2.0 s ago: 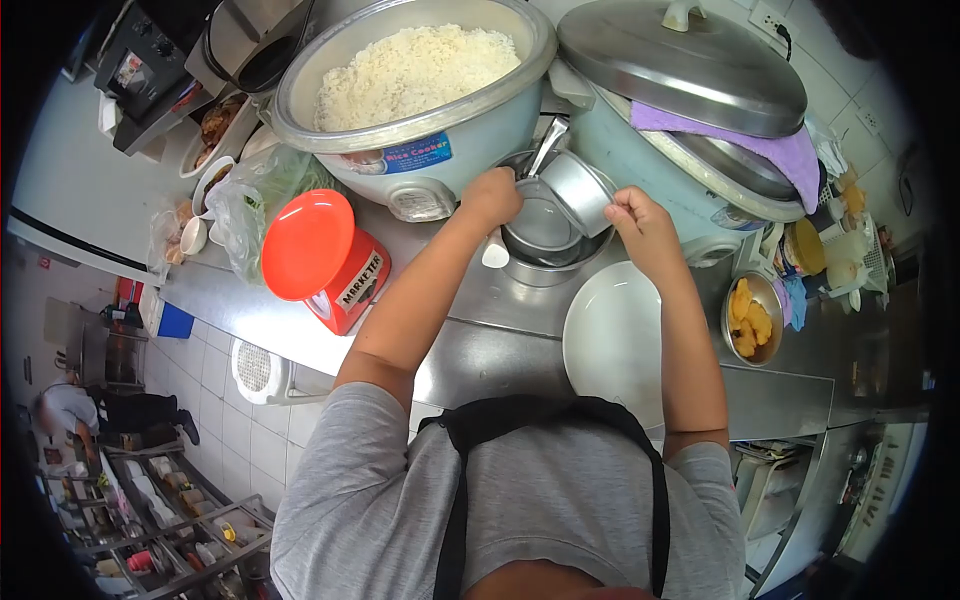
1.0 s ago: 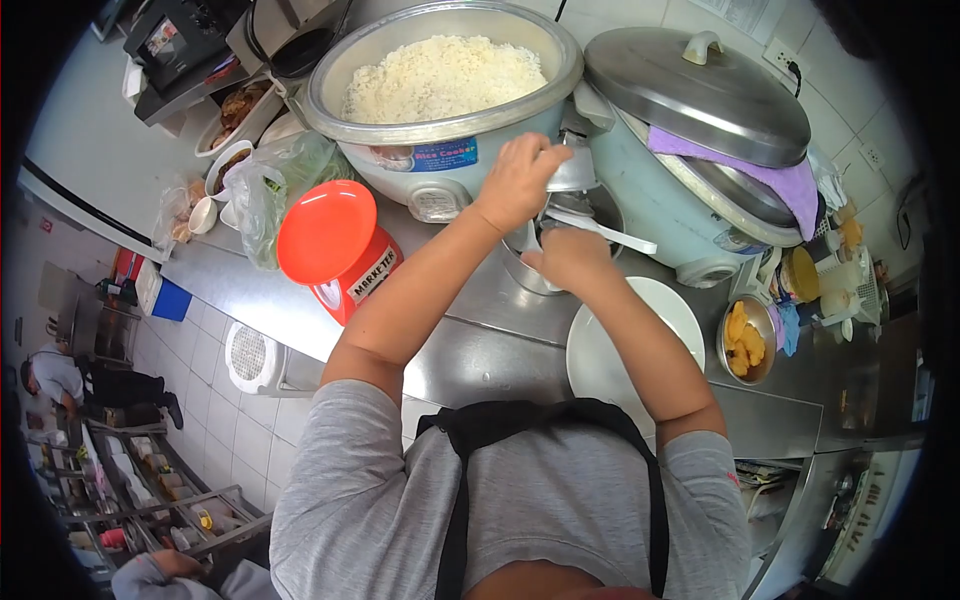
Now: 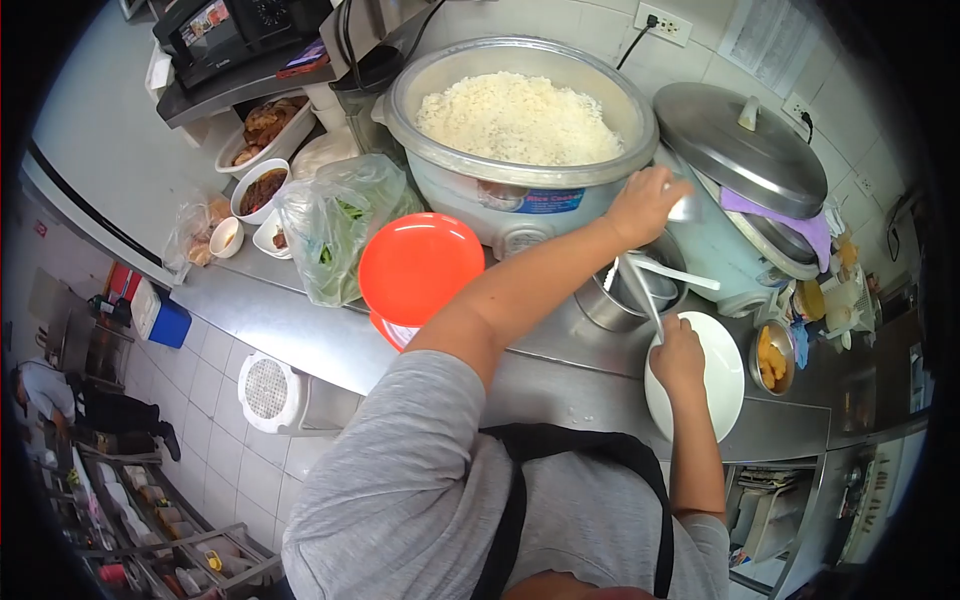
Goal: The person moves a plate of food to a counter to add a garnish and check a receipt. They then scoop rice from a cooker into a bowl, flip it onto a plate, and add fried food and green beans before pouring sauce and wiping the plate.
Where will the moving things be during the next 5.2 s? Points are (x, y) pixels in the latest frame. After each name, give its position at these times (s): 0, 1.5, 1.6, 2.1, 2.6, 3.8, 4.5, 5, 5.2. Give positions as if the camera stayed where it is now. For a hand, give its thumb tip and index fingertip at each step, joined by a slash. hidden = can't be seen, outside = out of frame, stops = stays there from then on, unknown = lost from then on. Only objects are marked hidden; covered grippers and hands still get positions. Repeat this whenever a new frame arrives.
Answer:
small metal bowl: (678, 202) (427, 55) (430, 57) (440, 65) (448, 79) (442, 70) (460, 76) (450, 64) (453, 68)
white rice paddle: (642, 294) (452, 126) (452, 137) (504, 139) (470, 44) (494, 142) (465, 58) (517, 23) (507, 58)
left hand: (665, 204)/(685, 189) (410, 56)/(419, 55) (413, 59)/(421, 57) (422, 64)/(429, 67) (436, 69)/(445, 81) (426, 66)/(434, 70) (441, 68)/(452, 76) (429, 65)/(443, 63) (440, 71)/(450, 69)
right hand: (666, 345)/(670, 327) (468, 123)/(461, 119) (474, 140)/(468, 138) (539, 144)/(531, 150) (510, 55)/(502, 42) (522, 149)/(511, 149) (520, 74)/(489, 58) (534, 59)/(521, 32) (524, 93)/(525, 61)

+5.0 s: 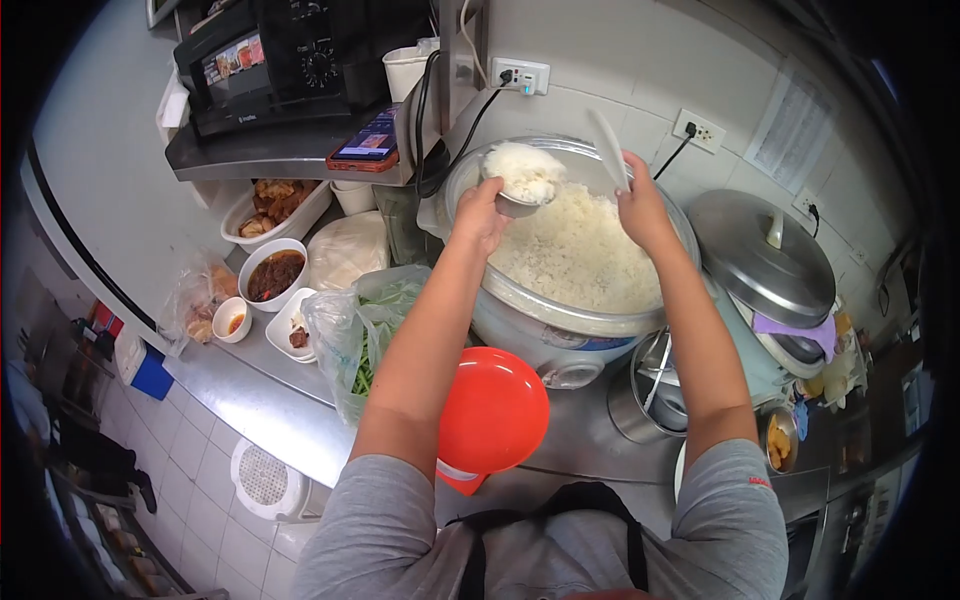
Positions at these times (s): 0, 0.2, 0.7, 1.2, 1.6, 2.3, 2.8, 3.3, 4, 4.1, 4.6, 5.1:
small metal bowl: (521, 180) (531, 189) (611, 248) (634, 276) (639, 278) (641, 292) (641, 295) (632, 292) (638, 292) (633, 294) (642, 294) (719, 362)
white rice paddle: (609, 153) (589, 189) (636, 236) (631, 239) (668, 285) (677, 269) (674, 261) (643, 264) (660, 249) (642, 274) (685, 388) hidden
left hand: (500, 180)/(509, 176) (515, 192)/(519, 186) (575, 216)/(589, 220) (597, 238)/(606, 239) (610, 238)/(617, 244) (613, 241)/(626, 257) (615, 243)/(628, 255) (603, 241)/(618, 256) (610, 239)/(621, 255) (609, 239)/(619, 254) (610, 242)/(621, 255) (695, 295)/(697, 304)
right hand: (615, 192)/(606, 160) (602, 230)/(601, 191) (690, 267)/(657, 248) (697, 276)/(670, 243) (704, 313)/(692, 278) (704, 303)/(692, 280) (701, 285)/(691, 273) (671, 285)/(666, 273) (677, 293)/(670, 276) (670, 296)/(665, 280) (719, 406)/(700, 386) (748, 367)/(705, 356)

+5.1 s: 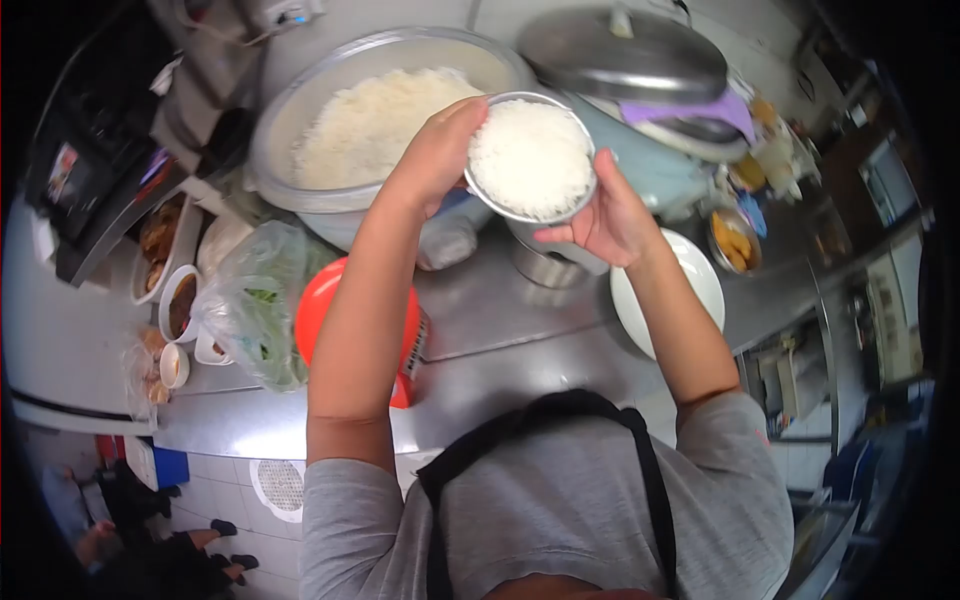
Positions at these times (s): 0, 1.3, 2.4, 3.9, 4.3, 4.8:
small metal bowl: (530, 157) (746, 290) (677, 304) (727, 261) (731, 262) (636, 235)
steel rice cooker lid: (622, 54) (622, 54) (505, 44) (399, 94) stops
round translucent mold liner: hidden hidden hidden (675, 303) (677, 260) (620, 227)
left hand: (475, 103)/(501, 112) (733, 130)/(720, 114) outside (681, 325)/(684, 311) (699, 289)/(693, 284) (637, 204)/(623, 200)
right hand: (601, 154)/(545, 164) (758, 289)/(747, 264) (684, 339)/(691, 315) (734, 287)/(738, 265) (749, 271)/(744, 253) (695, 219)/(668, 224)

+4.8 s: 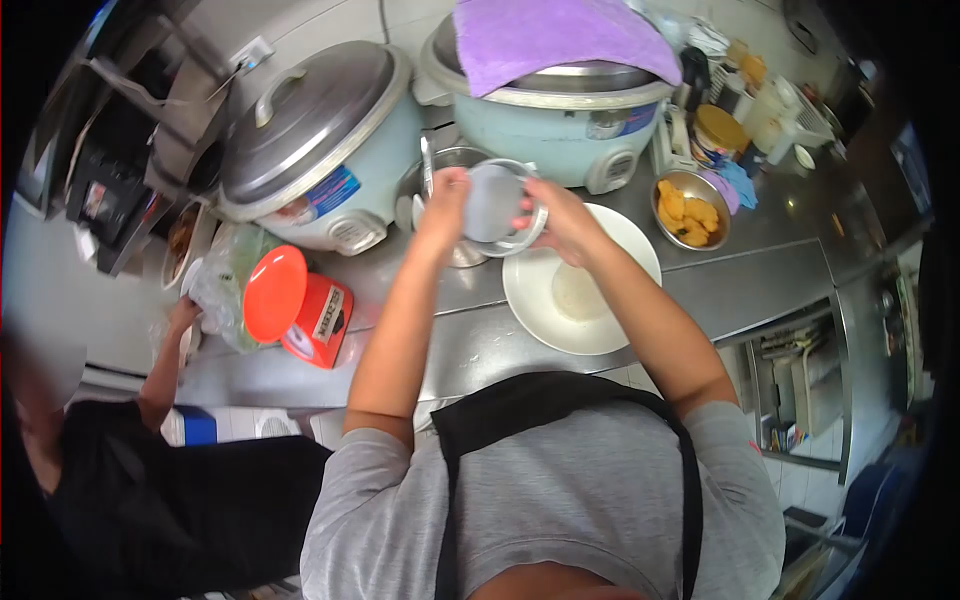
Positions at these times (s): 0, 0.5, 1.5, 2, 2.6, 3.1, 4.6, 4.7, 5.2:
small metal bowl: (502, 208) (461, 210) stops
white plate: (582, 279) (582, 279) (582, 279) (582, 279) (582, 278) (600, 272) stops
round translucent mold liner: (489, 202) (460, 216) stops
metal tongs: (426, 162) (426, 162) (474, 178) (498, 187) (602, 163) (682, 214) (683, 226) (680, 225) (718, 221)
golden fried food piece: hidden hidden hidden hidden hidden (686, 203) (619, 238) stops
golden fried food piece: hidden hidden hidden hidden hidden hidden (670, 213) (670, 211) (679, 193)
left hand: (461, 176)/(464, 174) (415, 179)/(400, 177) (497, 142)/(484, 140) (545, 278)/(529, 247) (517, 288)/(500, 272) (534, 281)/(519, 269) stops
right hand: (530, 179)/(520, 191) (526, 164)/(538, 135) (652, 242)/(636, 240) (504, 219)/(501, 219) (637, 224)/(645, 177) (712, 239)/(717, 222) (713, 246)/(717, 239) (711, 246)/(714, 241) (735, 238)/(725, 231)

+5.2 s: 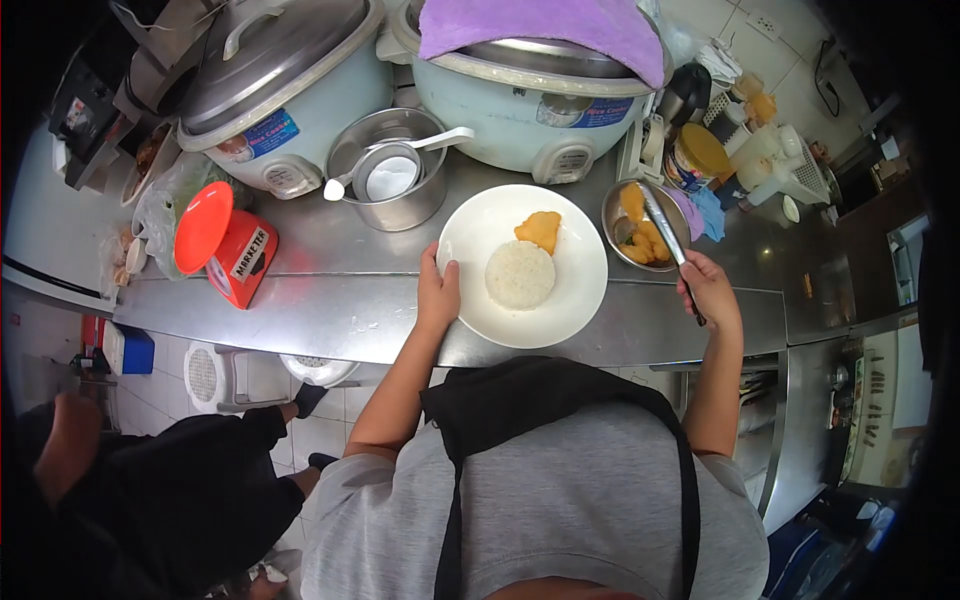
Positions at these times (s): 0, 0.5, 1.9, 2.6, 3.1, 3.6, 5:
metal tongs: (669, 243) (568, 244) (673, 241) (560, 196) (613, 186) (670, 240) (548, 236)
golden fried food piece: (631, 202) (529, 220) (540, 222) stops
golden fried food piece: hidden (655, 237) (651, 224) (522, 184) (498, 232) stops
golden fried food piece: hidden hidden (638, 242) (638, 242) (638, 242) (641, 240) (509, 202)
left hand: (451, 264)/(437, 244) (450, 263)/(438, 244) (451, 264)/(439, 244) (451, 263)/(439, 243) (449, 263)/(437, 243) (451, 263)/(440, 243) (442, 230)/(434, 210)
right hand: (679, 265)/(671, 255) (585, 256)/(578, 255) (706, 266)/(706, 262) (617, 222)/(606, 205) (672, 208)/(665, 198) (709, 265)/(703, 256) (575, 261)/(569, 250)

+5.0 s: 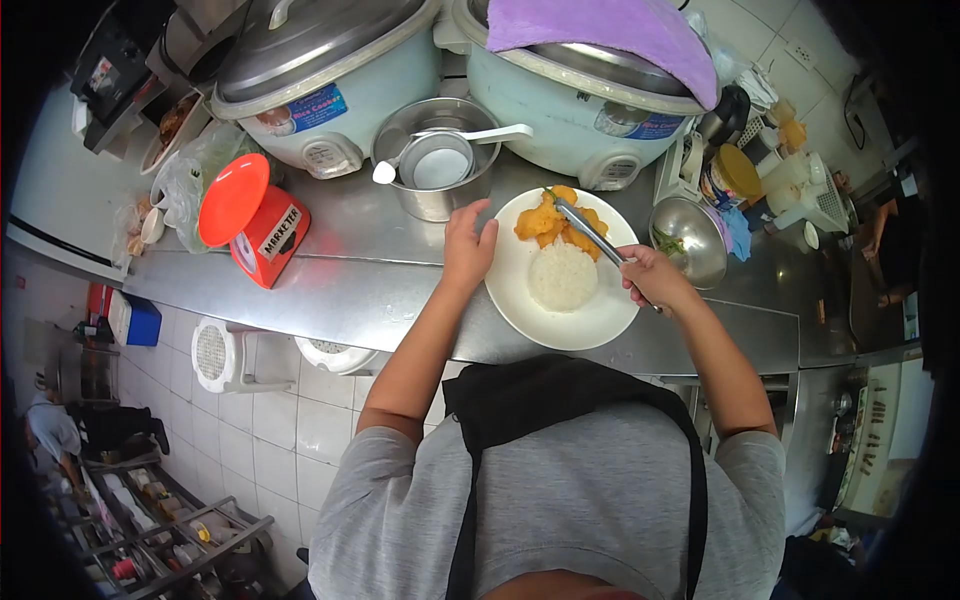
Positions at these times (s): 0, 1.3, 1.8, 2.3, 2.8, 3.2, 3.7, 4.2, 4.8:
metal tongs: (597, 242) (737, 240) (705, 260) (718, 241) (615, 251) (703, 236) (694, 247) (644, 260) (619, 252)
small bunch of green beans: hidden (673, 242) (673, 242) (680, 241) (566, 267) stops
small bunch of green beans: hidden (677, 252) (677, 252) (677, 252) (677, 252) (677, 252) (673, 252) (605, 269) (576, 261)
left hand: (492, 226)/(486, 204) (513, 237)/(508, 221) (482, 256)/(471, 242) (480, 261)/(474, 248) (481, 264)/(474, 252) stops
right hand: (622, 269)/(615, 257) (762, 283)/(765, 259) (741, 273)/(733, 263) (756, 267)/(749, 252) (671, 258)/(656, 242) (741, 248)/(732, 240) (733, 259)/(723, 248) (703, 265)/(690, 252) (677, 254)/(665, 244)

